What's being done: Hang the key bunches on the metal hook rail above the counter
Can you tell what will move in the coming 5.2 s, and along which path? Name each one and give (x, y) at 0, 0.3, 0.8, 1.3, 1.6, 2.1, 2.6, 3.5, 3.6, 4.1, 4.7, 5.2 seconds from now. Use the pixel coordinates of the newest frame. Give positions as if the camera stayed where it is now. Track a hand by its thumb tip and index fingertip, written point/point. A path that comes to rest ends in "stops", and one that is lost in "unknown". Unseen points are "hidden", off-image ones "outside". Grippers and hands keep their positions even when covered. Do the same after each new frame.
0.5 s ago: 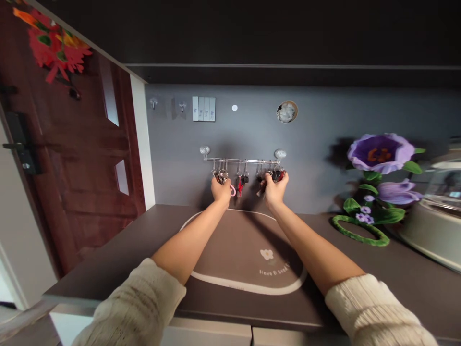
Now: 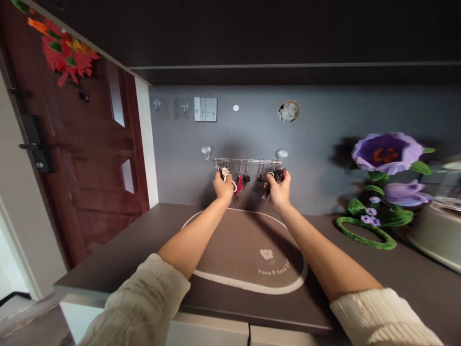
key bunch with brown fob: (221, 173) (214, 163) (222, 198) (225, 224) (225, 224) (225, 224) (225, 224) (225, 224) (225, 224) (225, 224) hidden hidden
key bunch with pink loop strap: (232, 184) (229, 174) (213, 216) (208, 233) stops
key bunch with red tag: (240, 184) (240, 184) (240, 184) (242, 185) (245, 181) (251, 171) (250, 168) (239, 220) (245, 229) (242, 231) stops
key bunch with black fobs: (274, 178) (272, 181) (264, 213) (269, 241) stops
left hand: (230, 175)/(227, 172) (225, 166)/(221, 163) (227, 212)/(226, 203) (221, 206)/(219, 203) (221, 211)/(220, 210) (221, 212)/(219, 214) (221, 213)/(219, 215) (217, 211)/(219, 208) (218, 214)/(219, 209) (230, 197)/(219, 210) (203, 204)/(202, 233) (219, 198)/(211, 211)
right hand: (269, 174)/(281, 167) (265, 177)/(274, 171) (257, 222)/(256, 207) (241, 191)/(256, 178) (239, 180)/(246, 177) (250, 166)/(248, 167) (249, 162)/(248, 162) (235, 223)/(231, 216) (237, 227)/(234, 222) (252, 196)/(254, 211) (273, 207)/(278, 239) (246, 202)/(243, 209)

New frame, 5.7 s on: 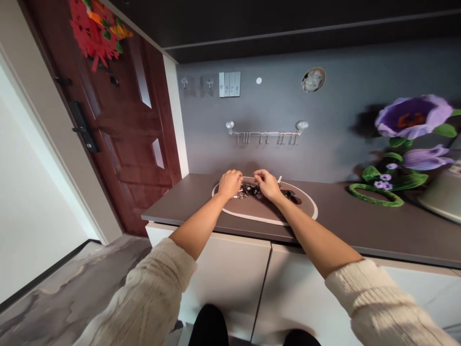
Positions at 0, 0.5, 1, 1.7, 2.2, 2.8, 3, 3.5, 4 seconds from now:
key bunch with brown fob: hidden (244, 189) (246, 181) (246, 179) (250, 177) (250, 181) (250, 182) (247, 182) (247, 177)
left hand: (241, 178)/(242, 178) (241, 184)/(239, 187) (241, 174)/(239, 177) (242, 171)/(242, 174) (243, 173)/(243, 177) (246, 173)/(247, 173) (248, 175)/(248, 178) (244, 172)/(245, 175) (238, 168)/(239, 172)

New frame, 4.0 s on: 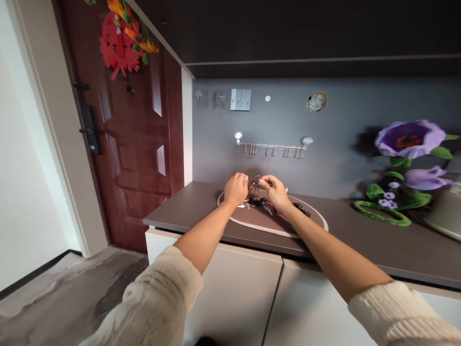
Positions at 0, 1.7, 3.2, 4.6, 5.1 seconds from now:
key bunch with brown fob: (254, 186) (242, 165) stops
left hand: (246, 177)/(246, 181) (234, 174)/(235, 178) (251, 197)/(252, 199) (254, 190)/(254, 192) (252, 188)/(249, 194)
right hand: (259, 180)/(260, 182) (247, 157)/(246, 160) (262, 197)/(258, 196) (259, 192)/(258, 194) (263, 190)/(261, 193)

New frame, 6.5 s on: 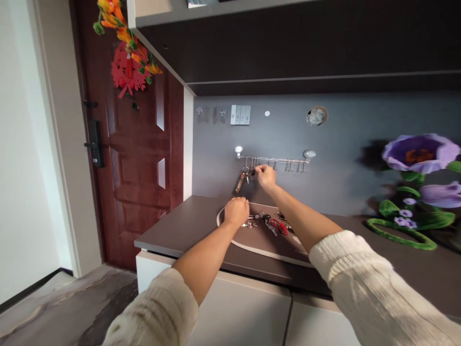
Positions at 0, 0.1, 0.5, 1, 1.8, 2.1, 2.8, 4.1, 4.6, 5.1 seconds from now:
small silver key bunch: (250, 224) (250, 224) (250, 224) (250, 224) (250, 224) (250, 224) hidden (258, 219) (264, 218) (262, 190)
left hand: (247, 201)/(245, 206) (247, 201)/(245, 206) (247, 201)/(246, 206) (247, 201)/(246, 206) (249, 204)/(247, 210) (252, 211)/(250, 214) (253, 221)/(253, 224) (256, 214)/(256, 218) (254, 208)/(251, 213) (253, 208)/(251, 213)
right hand: (257, 168)/(255, 170) (257, 167)/(254, 169) (254, 166)/(252, 167) (254, 170)/(251, 171) (262, 198)/(259, 199) (269, 210)/(265, 212) (269, 214)/(265, 215) (259, 217)/(258, 219) (267, 207)/(265, 210) (266, 185)/(264, 188)

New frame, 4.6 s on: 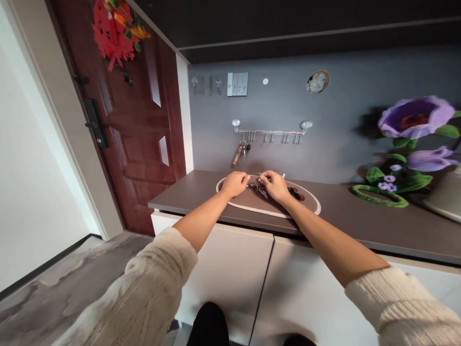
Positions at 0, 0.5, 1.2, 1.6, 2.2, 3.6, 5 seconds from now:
small silver key bunch: (258, 185) (258, 161) (252, 146) (252, 147) (252, 151) stops
left hand: (249, 177)/(247, 182) (249, 177)/(247, 182) (249, 177)/(248, 182) (249, 177)/(248, 182) (248, 176)/(247, 181) (251, 187)/(252, 186) (249, 178)/(252, 180)
right hand: (261, 176)/(259, 179) (261, 156)/(260, 159) (255, 141)/(253, 142) (255, 141)/(253, 143) (255, 147)/(253, 149) (262, 182)/(258, 183) (263, 181)/(259, 181)

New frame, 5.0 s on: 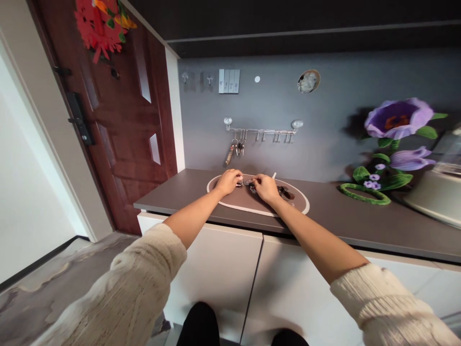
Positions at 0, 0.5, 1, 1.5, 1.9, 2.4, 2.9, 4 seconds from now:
key bunch with pink loop strap: (240, 182) (241, 180) (243, 178) (246, 178) (242, 183) (253, 182) (258, 175) (253, 150)
left hand: (241, 177)/(243, 178) (242, 175)/(243, 176) (243, 173)/(244, 173) (246, 170)/(246, 171) (247, 169)/(247, 170) (245, 166)/(245, 172) (242, 171)/(243, 177) (241, 172)/(242, 177)
right hand: (254, 180)/(251, 180) (253, 180)/(249, 181) (247, 181)/(246, 181) (247, 177)/(250, 179) (252, 174)/(251, 177) (254, 169)/(254, 172) (258, 161)/(259, 165) (253, 138)/(250, 140)

